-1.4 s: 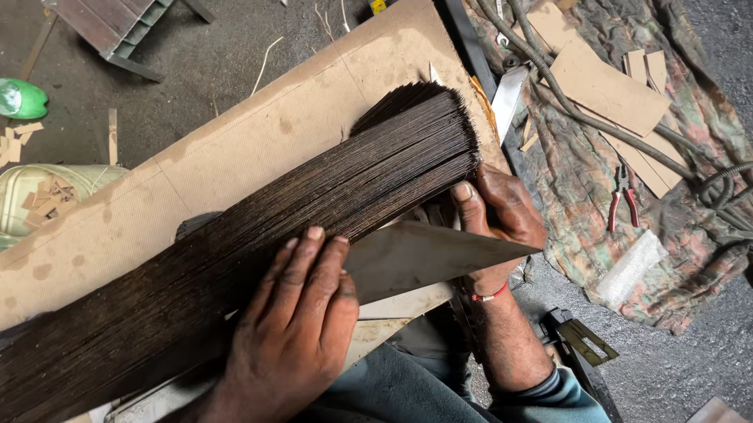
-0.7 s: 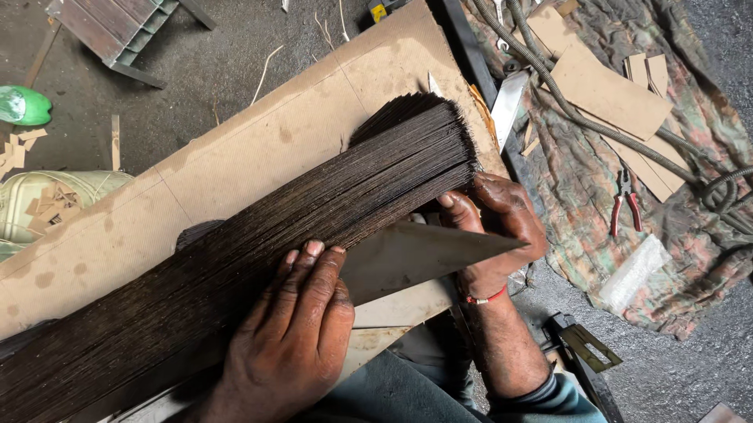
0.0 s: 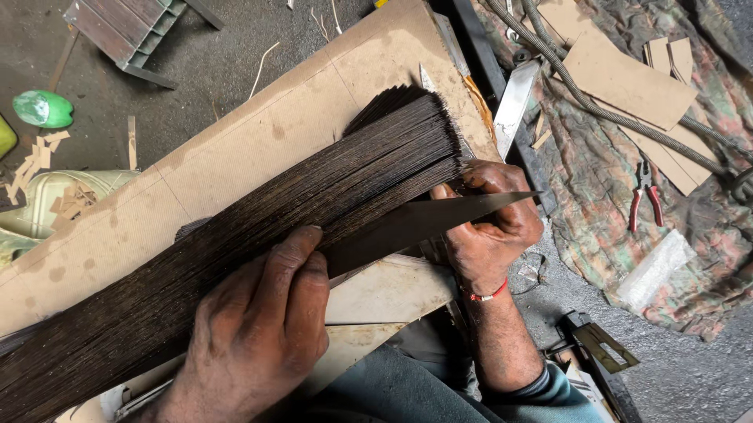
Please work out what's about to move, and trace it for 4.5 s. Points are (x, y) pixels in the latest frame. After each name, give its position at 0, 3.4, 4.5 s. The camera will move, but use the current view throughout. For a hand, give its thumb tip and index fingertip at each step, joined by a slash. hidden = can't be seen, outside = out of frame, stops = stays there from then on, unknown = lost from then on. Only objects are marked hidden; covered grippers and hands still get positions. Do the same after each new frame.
notched steel lamination sheet: (341, 255) (190, 334) (212, 316)
left hand: (307, 264)/(302, 275) (175, 340)/(170, 358) (179, 337)/(174, 353)

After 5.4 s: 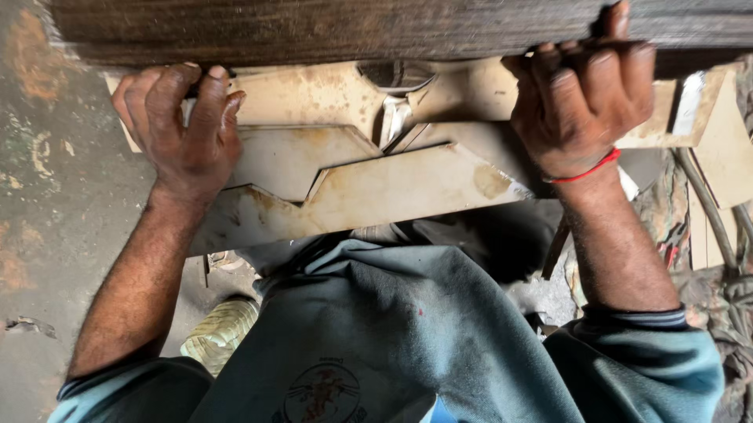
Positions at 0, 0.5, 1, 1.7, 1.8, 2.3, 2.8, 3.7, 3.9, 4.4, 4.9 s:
notched steel lamination sheet with round oil stain: (324, 211) (324, 211) (324, 211) (324, 211) (324, 211) (324, 211) (324, 211) (391, 180) (387, 178) (388, 178) (379, 197)
left hand: (244, 88)/(230, 59) (182, 95)/(201, 81) (195, 118)/(204, 108) (187, 76)/(195, 66) (188, 66)/(199, 57) (234, 91)/(218, 68) (235, 80)/(213, 87) (317, 210)/(304, 114) (310, 197)/(309, 110) (323, 194)/(307, 114) (308, 216)/(300, 143)
right hand: (525, 66)/(545, 52) (533, 89)/(549, 62) (494, 68)/(526, 68) (494, 64)/(500, 58) (487, 64)/(496, 58) (478, 68)/(502, 75) (458, 124)/(477, 103) (478, 206)/(460, 138) (475, 205)/(451, 130) (465, 209)/(448, 130) (445, 215)/(436, 157)

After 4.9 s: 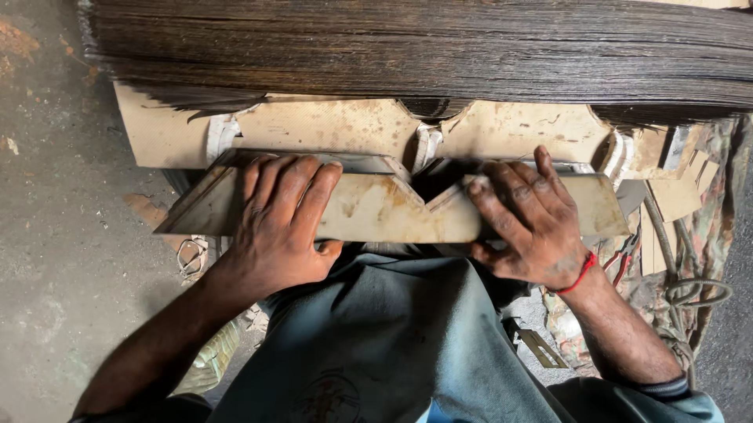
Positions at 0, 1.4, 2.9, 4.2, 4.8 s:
notched steel lamination sheet with round oil stain: (412, 221) (418, 260) (405, 219) hidden (431, 227)
left hand: (331, 236)/(336, 166) (329, 239)/(331, 270) (356, 252)/(338, 178) (399, 82)/(433, 11) (410, 247)/(441, 185)
right hand: (468, 237)/(471, 185) (470, 271)/(470, 277) (456, 250)/(457, 198) (502, 110)/(528, 49) (441, 257)/(443, 195)

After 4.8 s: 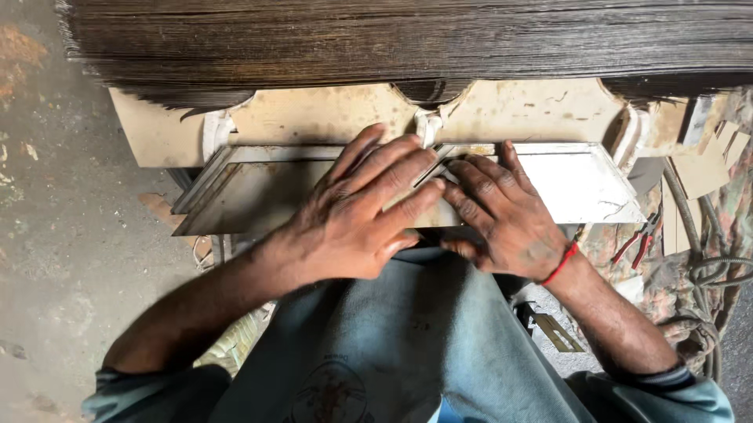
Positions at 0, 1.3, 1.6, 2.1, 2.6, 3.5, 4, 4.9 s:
notched steel lamination sheet with round oil stain: (433, 216) (414, 235) (415, 232) (418, 236) (408, 216) hidden hidden hidden
left hand: (413, 238)/(440, 173) (377, 258)/(406, 197) (381, 249)/(408, 184) (374, 259)/(396, 196) (360, 235)/(373, 170) (264, 121)/(257, 124) (289, 143)/(258, 94) (230, 231)/(238, 219)
right hand: (446, 246)/(446, 183) (457, 255)/(427, 196) (474, 252)/(440, 189) (474, 254)/(442, 193) (449, 235)/(420, 192) (555, 114)/(575, 72) (517, 108)/(527, 64) (482, 238)/(470, 210)

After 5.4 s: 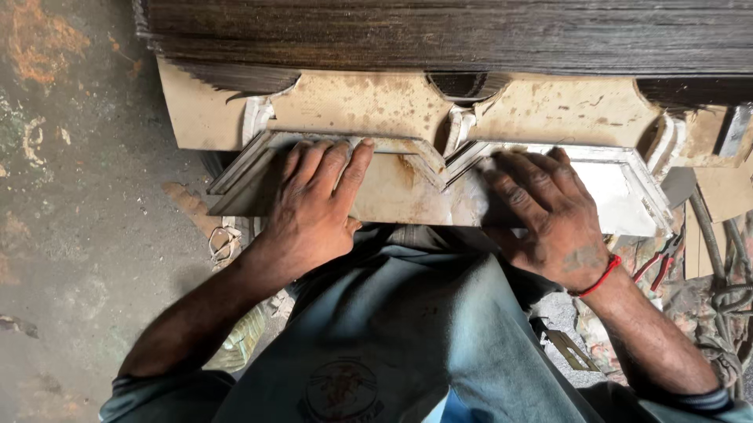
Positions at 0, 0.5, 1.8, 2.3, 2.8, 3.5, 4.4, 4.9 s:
notched steel lamination sheet: hidden hidden (438, 209) (439, 209) (442, 216) (440, 217) (625, 79) (649, 89)
left hand: (356, 219)/(366, 147) (337, 150)/(295, 66) (349, 240)/(343, 190) (349, 225)/(374, 151) (352, 241)/(363, 180) (336, 233)/(339, 176) (619, 83)/(628, 67) (620, 87)/(646, 63)
right hand: (484, 232)/(483, 170) (541, 174)/(631, 106) (528, 242)/(531, 186) (526, 247)/(538, 176) (540, 243)/(536, 181) (584, 257)/(576, 193) (713, 122)/outside (692, 128)/(725, 119)

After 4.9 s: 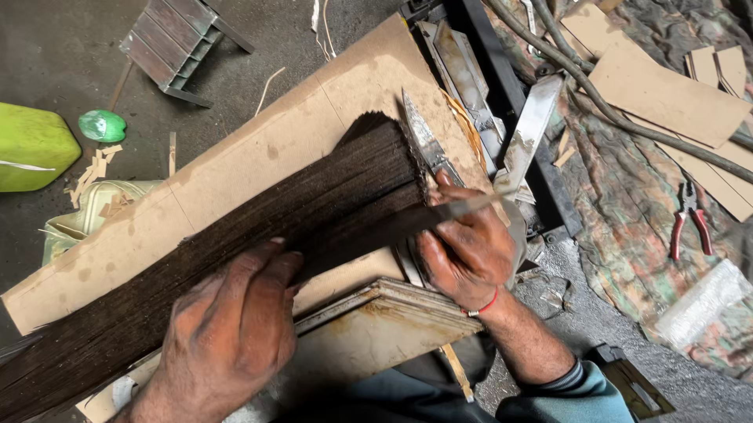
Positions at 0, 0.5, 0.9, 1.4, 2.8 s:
notched steel lamination sheet: (318, 261) (329, 268) (338, 266) (318, 264) (325, 260)
left hand: (283, 283)/(287, 258) (279, 278)/(299, 259) (292, 281)/(304, 254) (278, 277)/(286, 259) (263, 291)/(286, 257)
right hand: (422, 231)/(433, 218) (428, 229)/(440, 213) (433, 222)/(454, 214) (412, 217)/(438, 210) (423, 235)/(443, 225)

